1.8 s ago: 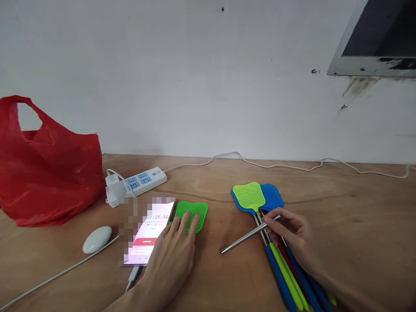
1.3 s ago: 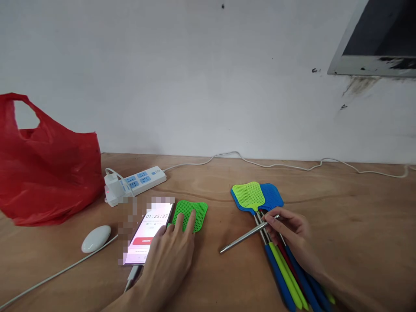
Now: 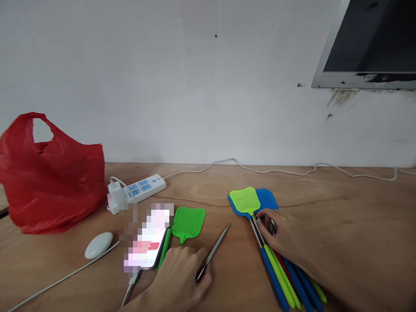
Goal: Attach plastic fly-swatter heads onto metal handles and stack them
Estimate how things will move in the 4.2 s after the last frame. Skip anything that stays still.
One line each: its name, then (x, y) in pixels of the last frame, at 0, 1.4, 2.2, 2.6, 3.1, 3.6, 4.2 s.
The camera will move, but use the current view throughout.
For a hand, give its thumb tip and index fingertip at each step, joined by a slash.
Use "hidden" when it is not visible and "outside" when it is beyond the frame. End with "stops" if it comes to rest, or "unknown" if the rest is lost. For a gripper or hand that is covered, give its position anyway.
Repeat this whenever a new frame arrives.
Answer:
telescopic metal rod: (213, 253) (220, 258) (226, 255) stops
lime swatter head: (244, 200) (253, 201) (262, 186) (284, 198) (280, 205) (272, 209) (259, 217)
metal rod of lime swatter: (259, 231) (262, 232) (268, 226) (263, 229) (245, 240) (238, 245) (229, 250)
lime handle grip: (279, 276) (278, 283) (275, 275) (241, 253) (217, 259) (214, 263) hidden
left hand: (205, 264)/(199, 277) (215, 270)/(221, 267) (220, 275)/(234, 252) (219, 273)/(235, 249) (223, 262)/(217, 269) (224, 259)/(213, 276) (226, 256)/(211, 281)
right hand: (258, 221)/(258, 222) (264, 233)/(258, 230) (263, 211)/(267, 209) (264, 208)/(262, 212) (259, 218)/(251, 218) (254, 221)/(259, 235) (258, 218)/(257, 222)

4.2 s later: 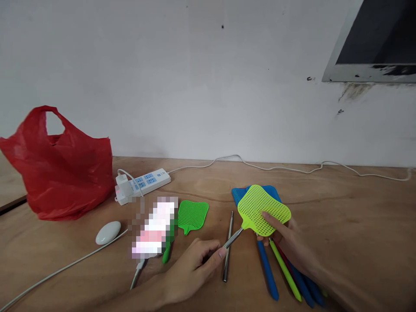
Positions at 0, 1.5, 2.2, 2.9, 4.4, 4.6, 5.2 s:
lime swatter head: (263, 211) (261, 214) (264, 216) (261, 214) (244, 235) (243, 231) (243, 227)
metal rod of lime swatter: (233, 238) (228, 239) (230, 241) (230, 239) (212, 265) (208, 268) (208, 266)
left hand: (229, 247)/(213, 270) (223, 242)/(205, 275) (224, 243)/(210, 270) (224, 244)/(211, 268) (230, 252)/(216, 272) (230, 249)/(215, 269) (230, 246)/(214, 267)
right hand: (261, 212)/(259, 217) (277, 205)/(275, 197) (275, 201)/(268, 198) (275, 197)/(266, 196) (255, 229)/(247, 223) (254, 227)/(252, 222) (255, 218)/(254, 217)

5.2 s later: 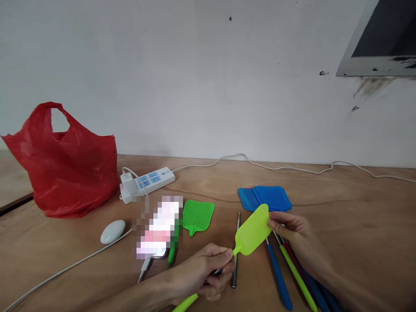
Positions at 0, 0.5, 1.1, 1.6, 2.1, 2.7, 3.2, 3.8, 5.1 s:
lime swatter head: (254, 230) (262, 241) (260, 232) (273, 195) (253, 225) (227, 210) (227, 210) (227, 210) (222, 217)
metal rod of lime swatter: (217, 271) (217, 276) (218, 269) (216, 257) (212, 250) (213, 243) (221, 234) (228, 236) (241, 204)
lime handle grip: (186, 303) (190, 301) (189, 298) (192, 293) (194, 286) (214, 280) (255, 268) (266, 248) (265, 220)
left hand: (241, 251)/(223, 272) (241, 256)/(225, 280) (239, 250)/(221, 272) (232, 239)/(221, 260) (226, 238)/(229, 247) (222, 223)/(221, 231) (220, 224)/(221, 223) (214, 223)/(224, 224) (214, 250)/(227, 232)
right hand: (265, 220)/(263, 219) (271, 225)/(260, 213) (278, 208)/(267, 209) (286, 198)/(282, 193) (267, 212)/(260, 208) (262, 224)/(253, 232) (255, 274)/(247, 265) (255, 247)/(250, 249) (266, 219)/(262, 218)

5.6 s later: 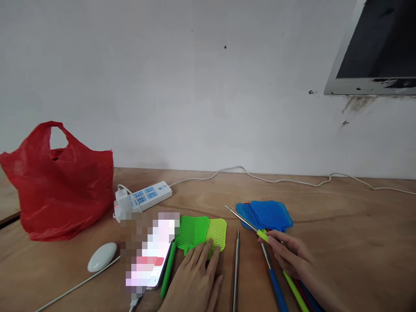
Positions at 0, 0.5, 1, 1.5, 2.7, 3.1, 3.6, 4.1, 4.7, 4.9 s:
metal rod of lime swatter: (243, 220) (258, 209) (261, 214) (292, 228) (277, 251) (278, 248) (257, 258) (264, 230) (258, 236) (253, 246)
lime handle grip: (266, 238) (284, 248) (295, 264) (275, 263) (244, 291) (243, 286) (236, 274) (217, 281) (183, 251) (183, 261)
left hand: (216, 277)/(221, 250) (217, 277)/(222, 249) (217, 280)/(228, 256) (221, 297)/(241, 299) (239, 284)/outside (235, 284)/outside (213, 275)/(214, 280) (199, 276)/(199, 302) (180, 263)/(173, 269) (198, 270)/(200, 272)
right hand: (268, 237)/(263, 243) (273, 230)/(270, 241) (272, 231)/(268, 234) (284, 222)/(280, 239) (276, 247)/(271, 254) (276, 243)/(272, 248) (260, 267)/(246, 252) (284, 238)/(274, 240) (269, 245)/(265, 251) (265, 250)/(253, 241)

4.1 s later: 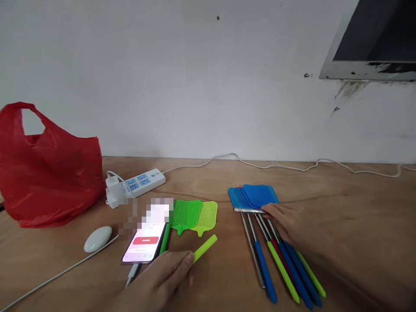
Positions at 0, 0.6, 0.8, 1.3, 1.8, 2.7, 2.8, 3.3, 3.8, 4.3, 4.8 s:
metal rod of lime swatter: (252, 211) (246, 216) (241, 224) (235, 242) (231, 251) (227, 262) (226, 259) (219, 236) (229, 251) (231, 250) (250, 254)
lime handle grip: (202, 250) (173, 230) (168, 247) stops
left hand: (190, 250)/(191, 271) (174, 242)/(167, 247) (191, 246)/(192, 248) (214, 248)/(214, 255) (205, 256)/(199, 269) (199, 268)/(188, 282) (203, 265)/(193, 282) (212, 247)/(207, 263) (227, 259)/(219, 274) (231, 261)/(224, 270) (229, 270)/(244, 260)
right hand: (269, 216)/(260, 219) (255, 222)/(252, 228) (251, 227)/(241, 220) (249, 244)/(237, 239) (257, 242)/(263, 260) (265, 254)/(270, 272) (260, 254)/(267, 274) (254, 207)/(251, 218) (260, 206)/(259, 218) (254, 212)/(258, 224) (254, 230)/(263, 236)

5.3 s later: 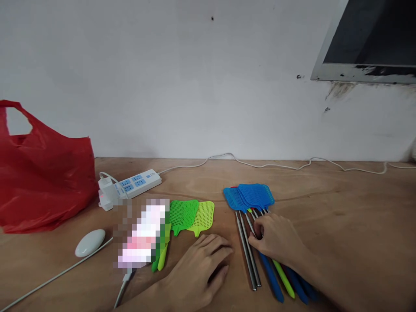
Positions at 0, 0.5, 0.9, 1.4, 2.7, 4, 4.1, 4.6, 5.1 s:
blue fly swatter: (258, 245) (263, 233) (263, 225) (262, 229) (226, 243) (229, 249) (228, 246) (221, 246) (221, 249)
left hand: (224, 268)/(240, 258) (224, 270)/(240, 260) (224, 269)/(241, 257) (224, 270)/(240, 257) (227, 246)/(217, 264) (229, 252)/(218, 274) (227, 251)/(216, 274) (220, 252)/(212, 272) (222, 254)/(210, 274)
right hand: (254, 231)/(261, 240) (250, 218)/(259, 227) (256, 205)/(257, 210) (262, 201)/(258, 211) (250, 215)/(248, 222) (246, 226)/(250, 225) (252, 219)/(256, 218) (273, 195)/(265, 201) (250, 221)/(246, 221)

